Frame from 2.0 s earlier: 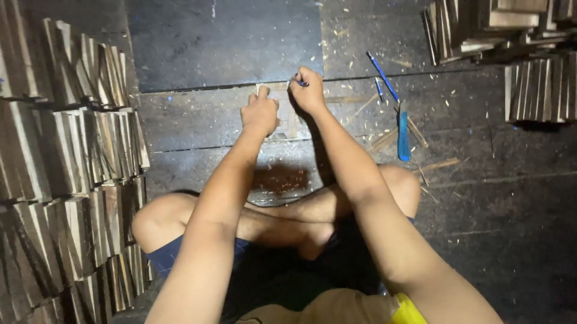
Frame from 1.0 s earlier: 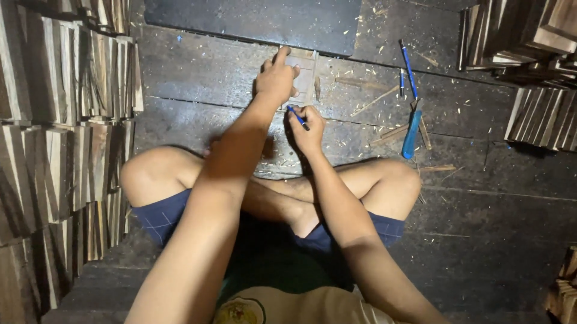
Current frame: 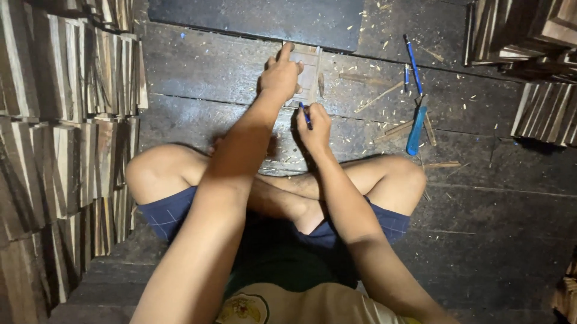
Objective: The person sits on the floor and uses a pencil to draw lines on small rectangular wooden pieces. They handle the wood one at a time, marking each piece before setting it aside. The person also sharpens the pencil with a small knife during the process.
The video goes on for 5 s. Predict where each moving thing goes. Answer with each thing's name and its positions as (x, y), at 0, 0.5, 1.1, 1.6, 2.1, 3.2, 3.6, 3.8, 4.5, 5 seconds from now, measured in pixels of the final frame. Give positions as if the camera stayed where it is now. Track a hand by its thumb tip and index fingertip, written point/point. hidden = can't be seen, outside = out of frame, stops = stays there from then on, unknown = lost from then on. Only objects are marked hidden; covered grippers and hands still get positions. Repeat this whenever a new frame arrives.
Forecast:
blue pen: (307, 116) (306, 116) (306, 119) (323, 130) (316, 75) (290, 64) (290, 59) (282, 56) (288, 77) (284, 82)
clear plastic template: (306, 76) (307, 76) (307, 75) (308, 80) (300, 68) (297, 86) (298, 76) (298, 72) (300, 55) (308, 55)
left hand: (295, 90)/(302, 73) (295, 90)/(302, 76) (295, 90)/(302, 77) (299, 75)/(307, 69) (324, 107)/(317, 78) (335, 115)/(319, 93) (335, 120)/(324, 91) (334, 122)/(322, 91) (325, 121)/(312, 106) (330, 128)/(319, 116)
right hand: (302, 110)/(309, 120) (304, 111)/(309, 119) (304, 114)/(309, 121) (318, 122)/(321, 127) (311, 71)/(319, 73) (287, 70)/(285, 69) (283, 64)/(283, 61) (277, 64)/(276, 60) (282, 83)/(281, 81) (277, 93)/(276, 93)

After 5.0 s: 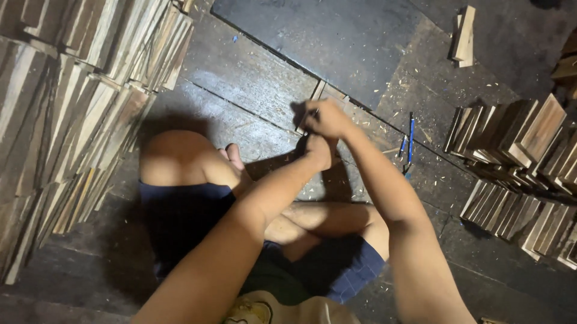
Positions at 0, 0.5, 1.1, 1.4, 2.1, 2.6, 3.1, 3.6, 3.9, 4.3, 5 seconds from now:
blue pen: (314, 113) (317, 108) (338, 73) (362, 93) (348, 87) (346, 90) (346, 90) (358, 78) (353, 71) (359, 76) (349, 77)
left hand: (328, 165)/(321, 150) (329, 157)/(321, 144) (329, 162)/(328, 124) (323, 149)/(337, 116) (322, 141)/(333, 114) (320, 142)/(331, 113) (321, 140)/(331, 115) (316, 134)/(331, 112) (319, 135)/(330, 112) stops
right hand: (304, 120)/(302, 119) (309, 113)/(310, 110) (328, 75)/(334, 72) (345, 86)/(351, 88) (338, 84)/(343, 85) (336, 88)/(343, 91) (335, 86)/(342, 91) (350, 86)/(355, 86) (341, 81)/(345, 80) (354, 89)/(351, 85) (344, 85)/(345, 82)

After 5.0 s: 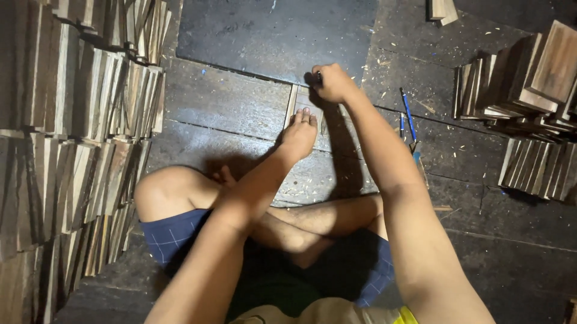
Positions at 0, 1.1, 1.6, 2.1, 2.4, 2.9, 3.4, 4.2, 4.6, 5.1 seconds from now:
blue pen: (317, 78) (318, 85) (322, 73) (339, 106) (318, 147) (343, 148) (340, 142) (313, 198) (197, 280) (214, 268)
clear plastic template: (307, 103) (304, 104) (307, 103) (310, 107) (311, 114) (295, 109) (244, 104) stops
small brown wooden piece: (304, 104) (304, 104) (304, 104) (304, 104) (304, 104) (304, 104) (308, 116) (269, 185) (158, 256) outside
left hand: (305, 139)/(310, 117) (306, 140)/(310, 117) (303, 137)/(312, 115) (304, 128)/(307, 121) (300, 126)/(310, 105) (297, 127)/(284, 103) (316, 130)/(289, 110) (276, 253)/(232, 194) (187, 314)/(126, 290) (43, 312)/(18, 296)
right hand: (315, 87)/(315, 84) (300, 85)/(307, 88) (321, 86)/(319, 85) (329, 103)/(336, 105) (309, 144)/(316, 145) (336, 142)/(334, 141) (323, 140)/(328, 131) (289, 202)/(295, 190) (168, 300)/(173, 269) (192, 285)/(192, 270)

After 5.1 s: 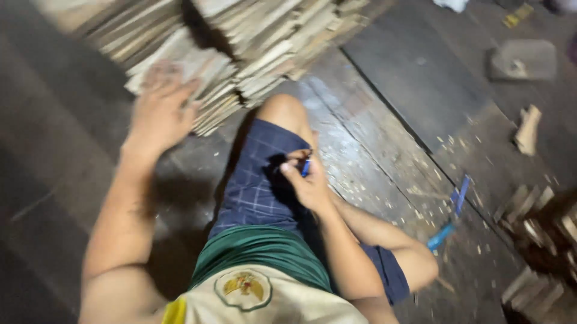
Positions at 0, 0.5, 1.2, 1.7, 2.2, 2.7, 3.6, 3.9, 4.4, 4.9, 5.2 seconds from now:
blue pen: (307, 166) (336, 167) outside (509, 221) (386, 160) (388, 161) (378, 168) (382, 166) (385, 164) (385, 171) (388, 169)
clear plastic template: (357, 97) (357, 97) (357, 97) (357, 97) (357, 106) (359, 113) (390, 146) stops
small orange-streaked wooden piece: outside outside outside (511, 193) (386, 150) (392, 143) stops
left hand: (196, 104)/(199, 82) (168, 89)/(132, 115) (353, 140)/(358, 131) (359, 118)/(370, 100) (349, 128)/(358, 106) (355, 131)/(361, 106) (379, 162)/(388, 145) (371, 157)/(385, 147) (370, 157)/(384, 146) stops
right hand: (285, 165)/(289, 157) (327, 162)/(321, 164) outside (489, 202)/(514, 218) (363, 153)/(386, 166) (366, 157)/(389, 163) (370, 170)/(382, 164) (376, 164)/(385, 161) (377, 162)/(389, 158) (377, 171)/(387, 163) (376, 171)/(389, 164)

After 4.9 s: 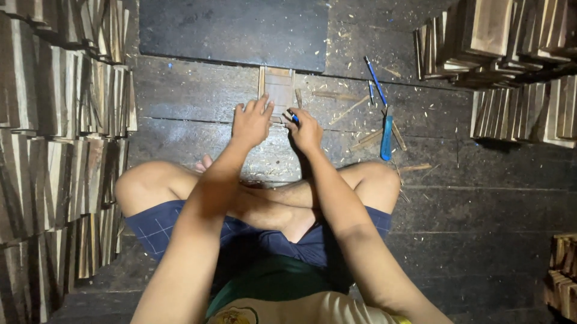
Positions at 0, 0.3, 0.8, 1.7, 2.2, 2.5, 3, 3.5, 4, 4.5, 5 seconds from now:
blue pen: (294, 118) (296, 114) (296, 116) (310, 73) (304, 114) (308, 75) (307, 72) (304, 90) (298, 115) (302, 125) (282, 128)
left hand: (271, 123)/(273, 105) (271, 123)/(271, 104) (277, 115)/(274, 100) (279, 108)/(282, 94) (278, 109)/(281, 95) (278, 110)/(279, 95) (275, 108)/(279, 96) (274, 107)/(278, 100) (272, 106)/(276, 99) (274, 107)/(279, 98) (278, 111)/(280, 89)
right hand: (288, 124)/(289, 109) (288, 125)/(292, 108) (288, 125)/(292, 110) (301, 72)/(307, 71) (295, 114)/(301, 116) (300, 75)/(306, 79) (297, 71)/(303, 74) (295, 88)/(300, 92) (290, 116)/(296, 118) (292, 122)/(299, 126) (278, 127)/(285, 132)

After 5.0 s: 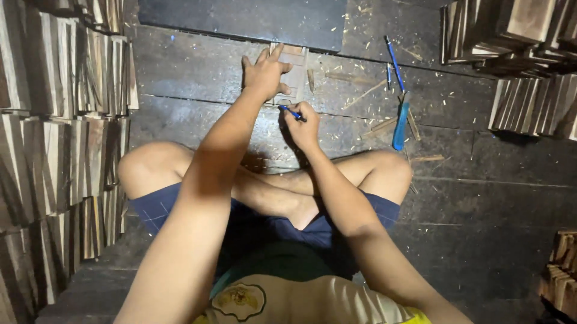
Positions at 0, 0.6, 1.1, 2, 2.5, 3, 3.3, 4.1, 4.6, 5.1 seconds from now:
blue pen: (292, 112) (293, 111) (296, 110) (298, 110) (300, 120) (287, 114) (290, 112) (312, 122) (301, 81) (279, 84)
clear plastic template: (290, 76) (292, 74) (294, 73) (293, 73) (296, 74) (294, 75) (294, 76) (296, 77) (289, 67) (290, 62)
left hand: (288, 93)/(291, 68) (288, 93)/(290, 69) (290, 92)/(291, 66) (288, 92)/(292, 68) (286, 93)/(292, 70) (287, 93)/(291, 67) (289, 94)/(291, 69) (286, 87)/(295, 75) (307, 113)/(300, 87) (308, 118)/(298, 98)
right hand: (287, 111)/(295, 117) (287, 107)/(297, 116) (291, 105)/(298, 113) (294, 109)/(301, 114) (295, 119)/(302, 123) (282, 112)/(289, 118) (285, 108)/(292, 117) (307, 119)/(311, 123) (286, 82)/(292, 80) (270, 94)/(272, 90)

